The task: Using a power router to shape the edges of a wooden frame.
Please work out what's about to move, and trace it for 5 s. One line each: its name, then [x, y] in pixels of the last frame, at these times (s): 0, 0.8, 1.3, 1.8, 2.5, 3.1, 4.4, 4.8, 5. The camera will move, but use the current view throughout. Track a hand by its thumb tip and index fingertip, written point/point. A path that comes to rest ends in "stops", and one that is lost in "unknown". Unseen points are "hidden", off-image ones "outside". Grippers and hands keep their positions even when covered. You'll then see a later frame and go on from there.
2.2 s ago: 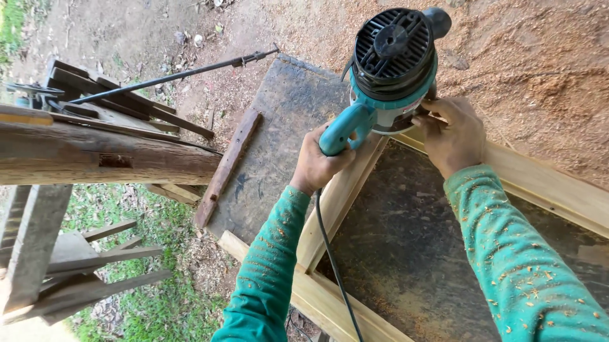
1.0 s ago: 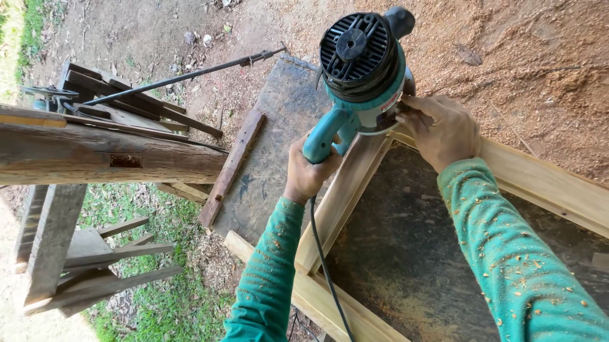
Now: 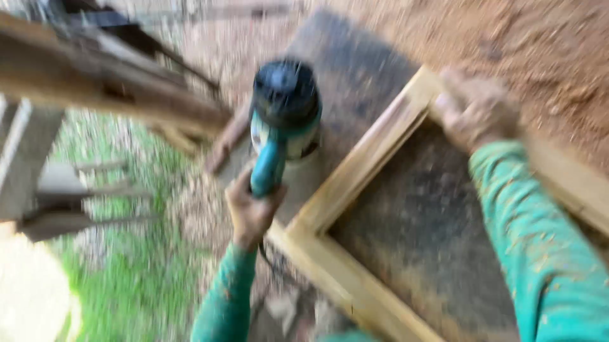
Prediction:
teal and black power router: [284, 119] [257, 138] [177, 138] [97, 112] [296, 75] [440, 90] [399, 141] [332, 178] [307, 203]
long wooden frame with arched end: [542, 166] [571, 158] [565, 162] [594, 192] [590, 222] [564, 207] [551, 184] [452, 115] [454, 109]
left hand: [286, 187]/[270, 165] [285, 160]/[275, 142] [252, 174]/[250, 156] [250, 190]/[238, 162] [366, 166]/[354, 141] [384, 163]/[381, 153] [351, 201]/[351, 185] [318, 227]/[318, 214] [308, 248]/[306, 237]
right hand: [443, 99]/[444, 77] [444, 121]/[472, 68] [430, 145]/[471, 83] [431, 143]/[474, 80] [432, 154]/[475, 96] [437, 134]/[450, 94] [465, 124]/[471, 91] [460, 121]/[465, 101] [463, 119]/[466, 100]

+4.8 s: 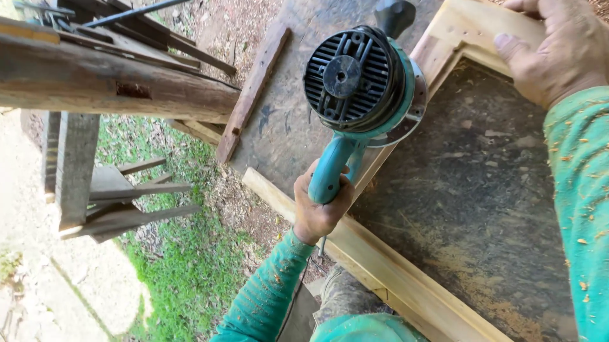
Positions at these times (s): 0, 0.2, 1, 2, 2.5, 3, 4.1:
teal and black power router: [357, 100] [344, 127] [263, 112] [297, 68] [248, 53] hidden [306, 81]
long wooden frame with arched end: [495, 38] [498, 30] [529, 11] [404, 120] outside outside outside
left hand: [347, 186]/[346, 172] [338, 210]/[335, 197] [275, 196]/[261, 167] [293, 99]/[297, 77] [229, 91]/[218, 50] [377, 256]/[372, 204] [426, 288]/[461, 281]
right hand: [508, 38]/[513, 9] [512, 35]/[516, 8] [523, 31]/outside [478, 54]/[498, 46] [430, 248]/[454, 200] outside outside

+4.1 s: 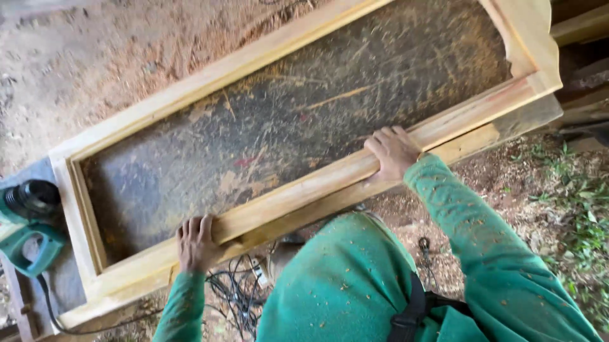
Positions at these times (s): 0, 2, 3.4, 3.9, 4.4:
long wooden frame with arched end: [257, 57] [345, 8] [218, 67] [156, 83] [266, 64]
left hand: [232, 243]/[211, 214] [265, 63]/[256, 36] [312, 187]/[294, 163] [282, 208]/[254, 182] [170, 222]/[146, 220]
right hand: [369, 180]/[372, 147] [402, 152]/[398, 128] [402, 158]/[406, 127] unknown

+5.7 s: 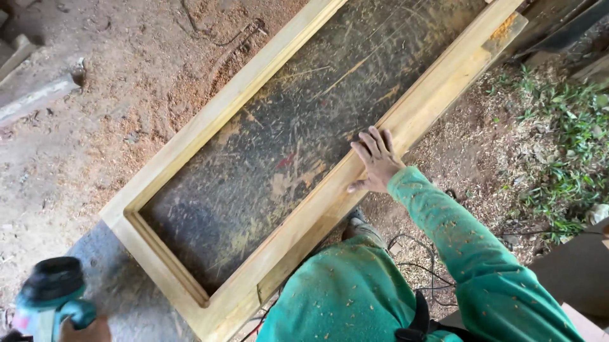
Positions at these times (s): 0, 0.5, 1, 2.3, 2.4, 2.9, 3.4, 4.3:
teal and black power router: [50, 302] hidden hidden outside outside outside outside outside
long wooden frame with arched end: [247, 81] [239, 77] [239, 77] outside outside outside outside outside
right hand: [347, 192]/[353, 141] [319, 184]/[321, 142] [239, 194]/[228, 195] outside outside outside outside outside

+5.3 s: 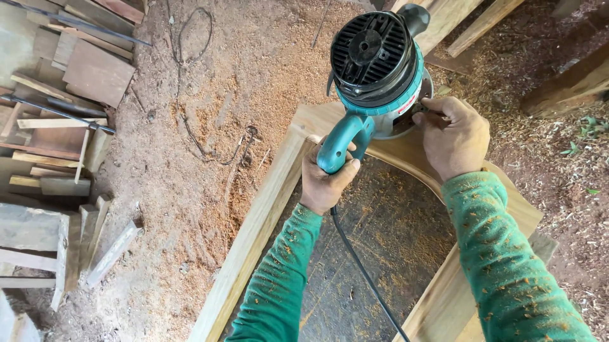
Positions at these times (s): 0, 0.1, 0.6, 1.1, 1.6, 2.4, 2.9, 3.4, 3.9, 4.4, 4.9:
teal and black power router: [376, 84] [374, 83] [360, 82] [349, 87] [345, 87] [341, 87] [337, 87] [334, 87] [331, 89] [328, 90] [325, 91]
left hand: [357, 160]/[352, 150] [355, 160]/[351, 150] [343, 159]/[339, 151] [329, 162]/[325, 152] stops
right hand: [418, 118]/[424, 101] [415, 118]/[422, 102] [405, 119]/[410, 103] [390, 123]/[396, 107] [388, 122]/[394, 107] [383, 119]/[388, 105] [383, 121]/[387, 106] [379, 120]/[385, 105] [379, 118]/[383, 104] [377, 117]/[381, 106] [377, 114]/[378, 104]

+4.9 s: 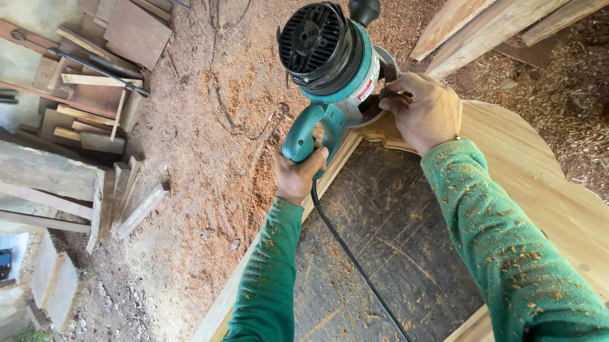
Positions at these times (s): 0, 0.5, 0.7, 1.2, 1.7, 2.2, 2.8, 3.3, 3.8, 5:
teal and black power router: [330, 74] [324, 79] [325, 80] [320, 82] [327, 82] [323, 89] [311, 103] [307, 106] [331, 46] [336, 8]
left hand: [326, 150]/[322, 138] [326, 151]/[321, 141] [326, 152]/[322, 144] [323, 154]/[319, 145] [322, 156]/[319, 147] [321, 159]/[316, 149] [310, 169]/[306, 160] [307, 169]/[304, 163] [330, 118]/[326, 106] [341, 76]/[335, 65]
right hand: [385, 102]/[387, 91] [383, 101]/[384, 89] [383, 102]/[384, 93] [380, 103]/[381, 94] [376, 105]/[378, 93] [371, 111]/[373, 94] [357, 124]/[358, 106] [355, 126]/[352, 107] [369, 67]/[374, 50] [384, 26]/[382, 17]

